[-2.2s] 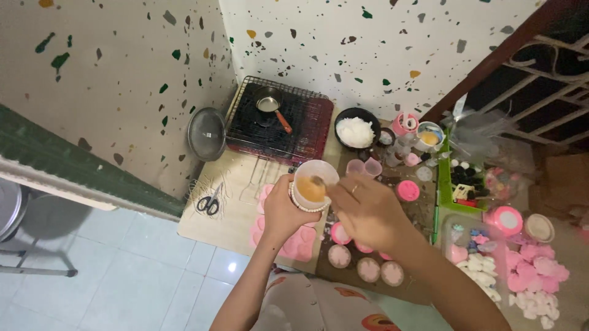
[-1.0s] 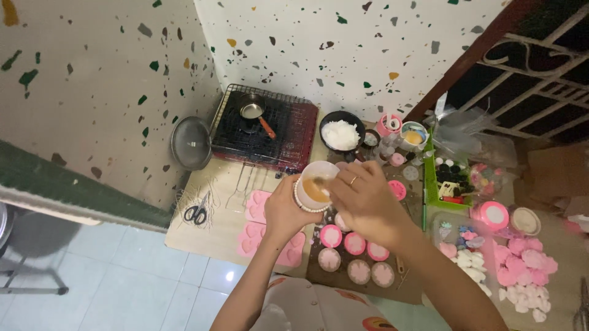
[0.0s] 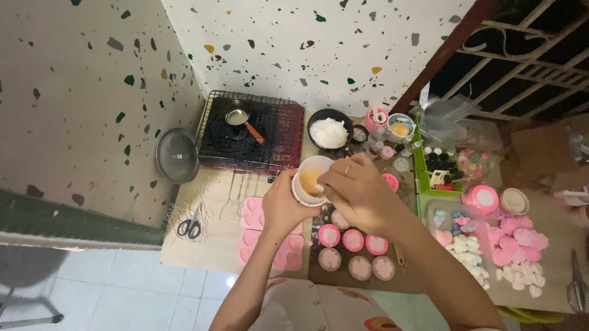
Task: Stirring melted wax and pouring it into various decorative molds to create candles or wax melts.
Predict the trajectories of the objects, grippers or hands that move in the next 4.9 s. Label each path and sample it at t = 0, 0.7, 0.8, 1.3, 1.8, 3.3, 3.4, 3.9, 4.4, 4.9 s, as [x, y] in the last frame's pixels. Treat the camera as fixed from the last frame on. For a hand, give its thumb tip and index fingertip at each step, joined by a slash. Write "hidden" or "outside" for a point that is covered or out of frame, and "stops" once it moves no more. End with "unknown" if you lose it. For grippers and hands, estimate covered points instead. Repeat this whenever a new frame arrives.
translucent plastic pouring cup: [314, 180] [313, 180] [311, 181] [309, 182] [303, 181] [320, 186] [323, 187] [319, 182] [301, 176] [292, 183]
long metal spoon: [320, 186] [320, 186] [315, 177] [315, 187] [310, 189] [329, 184] [332, 195] [324, 185] [302, 178] [291, 186]
left hand: [321, 206]/[300, 174] [318, 205]/[297, 174] [318, 206]/[298, 175] [319, 205]/[296, 175] [313, 204]/[290, 174] [327, 210]/[307, 178] [327, 210]/[310, 178] [323, 206]/[305, 174] [309, 201]/[288, 171] [302, 206]/[279, 176]
right hand: [326, 193]/[320, 183] [324, 186]/[319, 180] [325, 187]/[319, 178] [321, 192]/[320, 186] [314, 193]/[313, 185] [339, 205]/[324, 186] [338, 212]/[331, 201] [328, 208]/[321, 195] [309, 202]/[300, 191] [303, 203]/[293, 194]

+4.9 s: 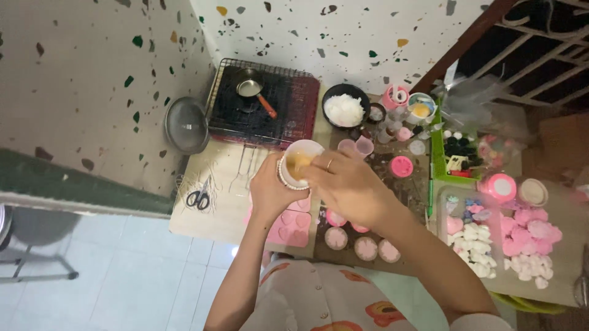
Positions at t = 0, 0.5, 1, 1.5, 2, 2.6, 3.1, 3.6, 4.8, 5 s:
translucent plastic pouring cup: [301, 164] [287, 181] [281, 197] [287, 209] [281, 231] [254, 246] [241, 265] [240, 271] [287, 275] [292, 274]
long metal spoon: [302, 168] [297, 197] [295, 218] [311, 206] [312, 218] [304, 213] [299, 212] [296, 221] [293, 279] [298, 286]
left hand: [309, 188]/[288, 156] [298, 204]/[272, 175] [295, 217]/[264, 191] [294, 228]/[265, 203] [284, 249]/[258, 230] [267, 256]/[234, 249] [256, 273]/[225, 273] [256, 279]/[225, 279] [296, 288]/[269, 274] [303, 287]/[275, 272]
right hand: [313, 187]/[303, 177] [312, 205]/[302, 197] [309, 226]/[299, 215] [332, 205]/[324, 199] [336, 198]/[328, 206] [329, 194]/[323, 200] [318, 200]/[313, 200] [317, 225]/[311, 220] [300, 280]/[290, 274] [308, 295]/[299, 287]

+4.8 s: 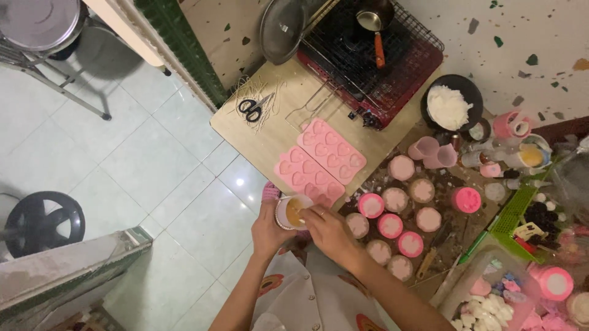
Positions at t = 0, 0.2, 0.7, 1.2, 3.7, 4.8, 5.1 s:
translucent plastic pouring cup: [294, 212] [301, 214] [317, 214] [336, 215] [501, 113] [381, 124] [379, 127]
long metal spoon: [303, 216] [305, 224] [325, 223] [349, 220] [560, 127] [394, 122] [391, 123]
left hand: [296, 228]/[279, 201] [304, 230]/[287, 202] [320, 231]/[302, 198] [344, 229]/[323, 195] [455, 123]/[484, 38] [377, 140]/[374, 116] [375, 143]/[370, 121]
right hand: [309, 221]/[303, 211] [310, 238]/[306, 226] [332, 246]/[328, 234] [359, 245]/[356, 233] outside [403, 111]/[404, 113] [402, 114]/[402, 113]

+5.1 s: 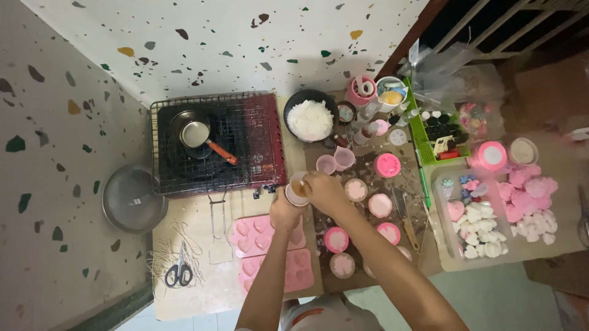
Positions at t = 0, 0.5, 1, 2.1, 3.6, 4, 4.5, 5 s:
wooden skewer: hidden hidden hidden hidden [441, 249] [495, 251] [544, 272] [532, 276]
left hand: [309, 203]/[288, 190] [307, 201]/[289, 195] [294, 222]/[278, 217] [396, 259]/[400, 257] [452, 287]/[450, 278] [575, 289]/[568, 280] outside outside
right hand: [306, 182]/[305, 180] [305, 186]/[305, 182] [396, 238]/[396, 237] [417, 265]/[419, 264] [454, 259]/[449, 261] [578, 288]/[559, 281] outside outside

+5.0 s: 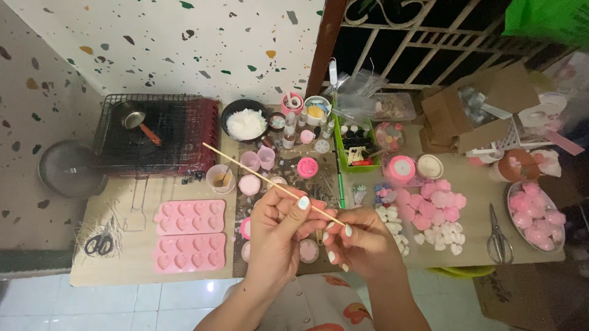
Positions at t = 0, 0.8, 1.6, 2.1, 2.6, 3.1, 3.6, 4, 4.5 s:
wooden skewer: [274, 184] [266, 187] [274, 189] [280, 182] [327, 204] [322, 216] [322, 216] hidden hidden
round pale pink silicone mold: [304, 251] [304, 251] [304, 251] [304, 251] [304, 251] [304, 251] [303, 252] [311, 223] [321, 230]
left hand: [301, 198]/[305, 200] [303, 207]/[304, 199] [311, 212]/[309, 207] [322, 209]/[319, 204] [333, 228]/[332, 224] [236, 239]/[241, 247] [281, 252]/[281, 254] [308, 222]/[308, 218] [324, 232]/[325, 219]
right hand: [347, 230]/[334, 233] [351, 232]/[338, 234] [355, 238]/[347, 246] [358, 224]/[344, 222] [338, 241]/[334, 238] [313, 254]/[321, 246] [303, 268]/[303, 237] [327, 230]/[327, 223] [339, 238]/[330, 231]

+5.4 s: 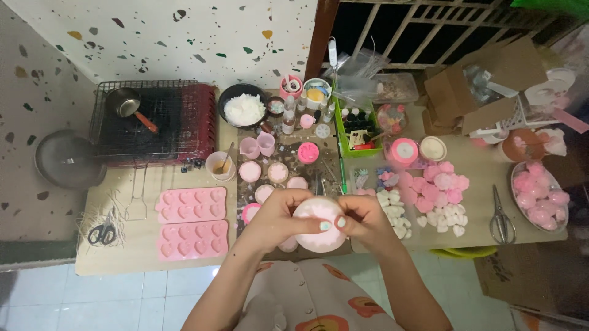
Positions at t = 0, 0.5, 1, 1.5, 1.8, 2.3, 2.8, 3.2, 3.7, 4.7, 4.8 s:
round pale pink silicone mold: [319, 224] [322, 217] [320, 214] [315, 185] [319, 196] [320, 205] [320, 196] [316, 186] stops
left hand: [323, 227]/[326, 214] [325, 214]/[326, 206] [323, 218]/[323, 209] [318, 189]/[316, 178] [323, 202]/[319, 188] [325, 212]/[328, 196] [327, 200]/[327, 186] [322, 187]/[321, 176] [320, 185]/[326, 180] [313, 181]/[318, 179] [313, 181]/[319, 180]
right hand: [338, 220]/[339, 225] [333, 213]/[344, 213] [337, 202]/[338, 205] [353, 185]/[331, 188] [336, 189]/[333, 198] [349, 189]/[338, 195] [345, 193]/[332, 192] [328, 197]/[325, 194] [347, 192]/[334, 185] [324, 209]/[320, 200] [325, 210]/[321, 201]

